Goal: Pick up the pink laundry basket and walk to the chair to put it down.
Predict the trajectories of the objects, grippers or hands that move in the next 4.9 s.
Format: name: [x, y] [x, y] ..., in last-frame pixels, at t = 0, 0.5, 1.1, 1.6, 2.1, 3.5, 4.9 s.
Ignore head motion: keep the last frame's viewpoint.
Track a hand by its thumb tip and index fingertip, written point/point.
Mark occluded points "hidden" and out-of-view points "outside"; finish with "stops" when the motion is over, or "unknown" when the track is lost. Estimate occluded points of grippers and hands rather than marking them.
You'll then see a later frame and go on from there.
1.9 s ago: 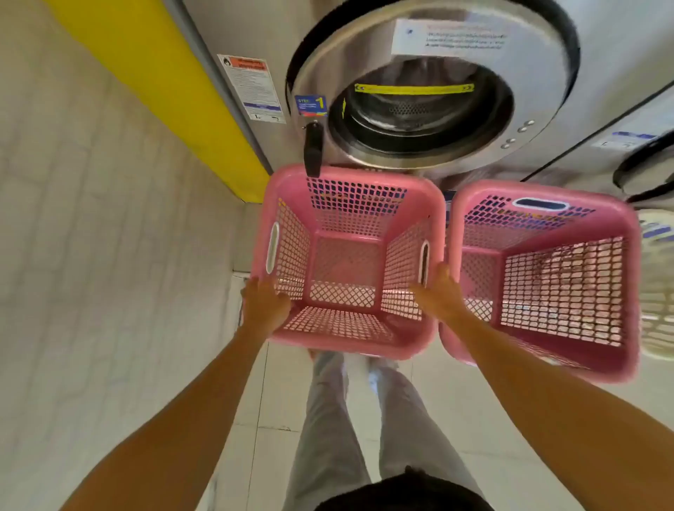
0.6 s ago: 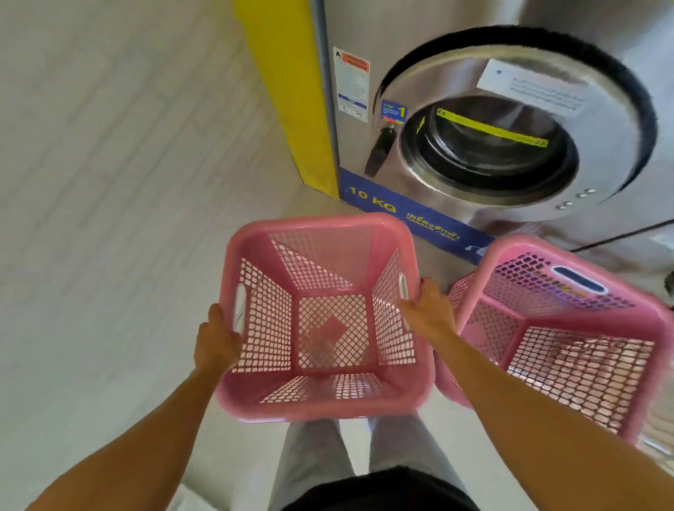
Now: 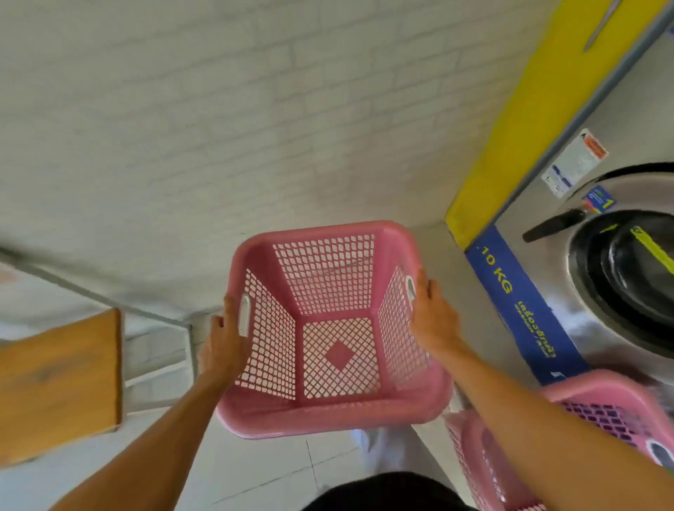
pink laundry basket: [335, 332] [181, 509] outside outside outside outside outside
left hand: [247, 332]/[230, 292] outside outside outside outside outside outside
right hand: [417, 311]/[425, 268] [271, 396]/[244, 357] outside outside outside outside outside

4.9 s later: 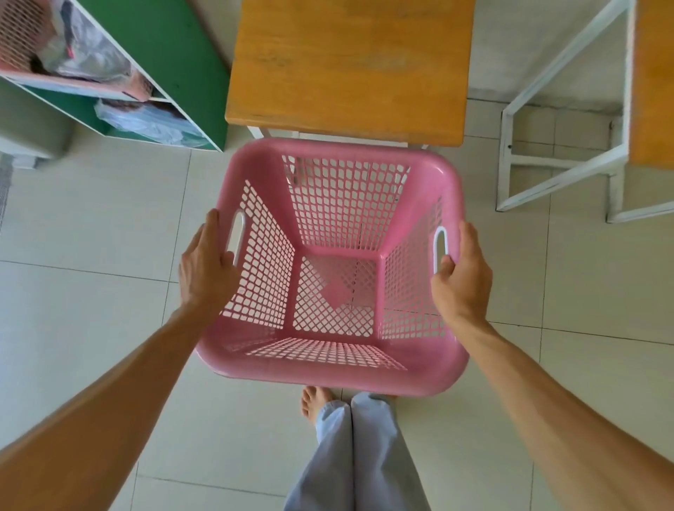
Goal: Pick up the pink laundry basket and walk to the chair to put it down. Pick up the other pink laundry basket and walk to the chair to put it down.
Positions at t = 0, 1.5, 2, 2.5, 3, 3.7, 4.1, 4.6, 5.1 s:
pink laundry basket: [337, 269] [336, 261] [334, 255] stops
left hand: [222, 257]/[213, 211] [230, 273]/[200, 225] [223, 325]/[222, 276] [412, 501]/[442, 459] outside outside unknown
right hand: [452, 260]/[467, 222] [439, 268]/[454, 233] [456, 303]/[463, 280] outside outside unknown

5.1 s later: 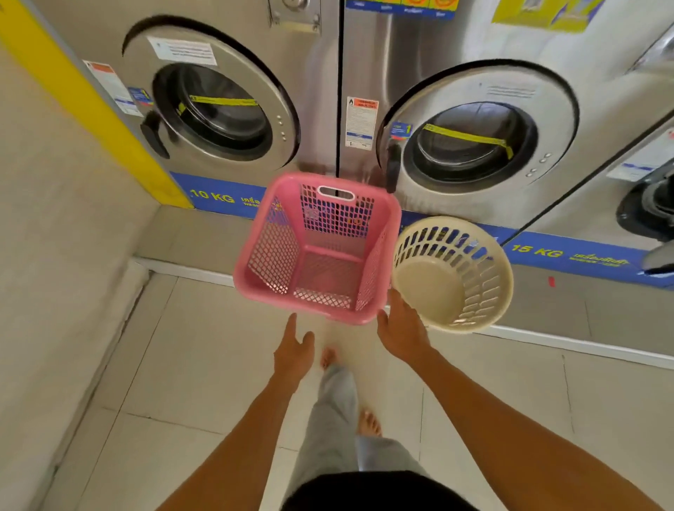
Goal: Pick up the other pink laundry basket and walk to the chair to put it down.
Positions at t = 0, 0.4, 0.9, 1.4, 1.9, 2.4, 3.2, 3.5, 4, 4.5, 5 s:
pink laundry basket: [319, 249] [319, 254] [322, 250] [310, 275] [250, 369] outside outside outside outside outside outside
left hand: [309, 332]/[293, 312] [303, 293]/[275, 279] [298, 288]/[272, 273] [280, 290]/[249, 284] [256, 449]/[210, 470] outside outside unknown
right hand: [379, 311]/[388, 291] [374, 266]/[388, 248] [368, 271]/[381, 238] [361, 272]/[371, 242] [305, 326]/[285, 304] outside outside outside outside outside outside

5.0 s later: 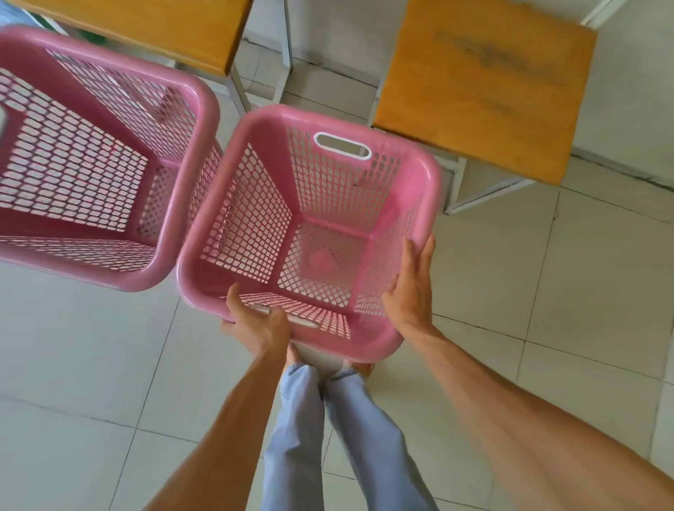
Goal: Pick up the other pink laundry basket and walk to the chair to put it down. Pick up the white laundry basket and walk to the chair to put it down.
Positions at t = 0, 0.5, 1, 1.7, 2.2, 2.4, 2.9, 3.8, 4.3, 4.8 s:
pink laundry basket: [313, 234] [298, 217] [302, 217] [291, 223] stops
left hand: [272, 310]/[235, 285] [258, 301]/[223, 280] [261, 299]/[227, 280] [399, 457]/[424, 398] outside outside outside outside outside outside
right hand: [397, 281]/[408, 237] [379, 273]/[389, 229] [377, 279]/[385, 233] [534, 488]/[571, 428] outside outside outside outside outside outside

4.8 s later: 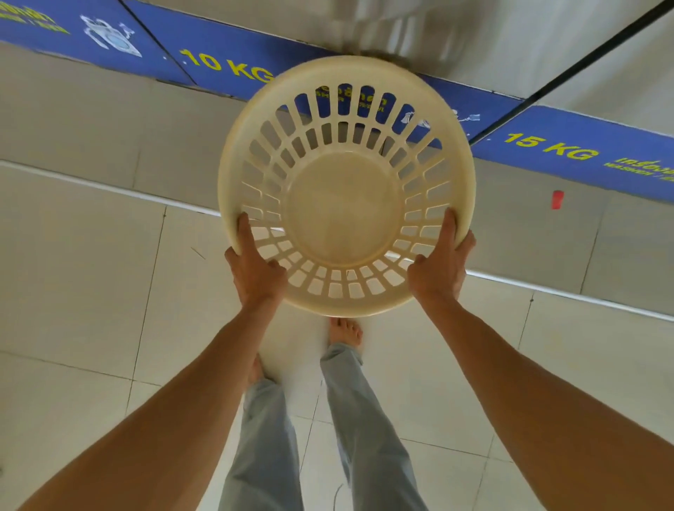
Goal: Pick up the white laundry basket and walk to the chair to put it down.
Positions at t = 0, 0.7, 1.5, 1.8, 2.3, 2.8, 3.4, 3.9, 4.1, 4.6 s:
round white laundry basket: [345, 190] [236, 311] outside outside outside outside outside outside outside outside
left hand: [270, 265]/[244, 217] [148, 434]/[81, 389] outside outside outside outside outside outside outside outside
right hand: [420, 263]/[448, 213] [310, 315]/[321, 246] outside outside outside outside outside outside outside outside

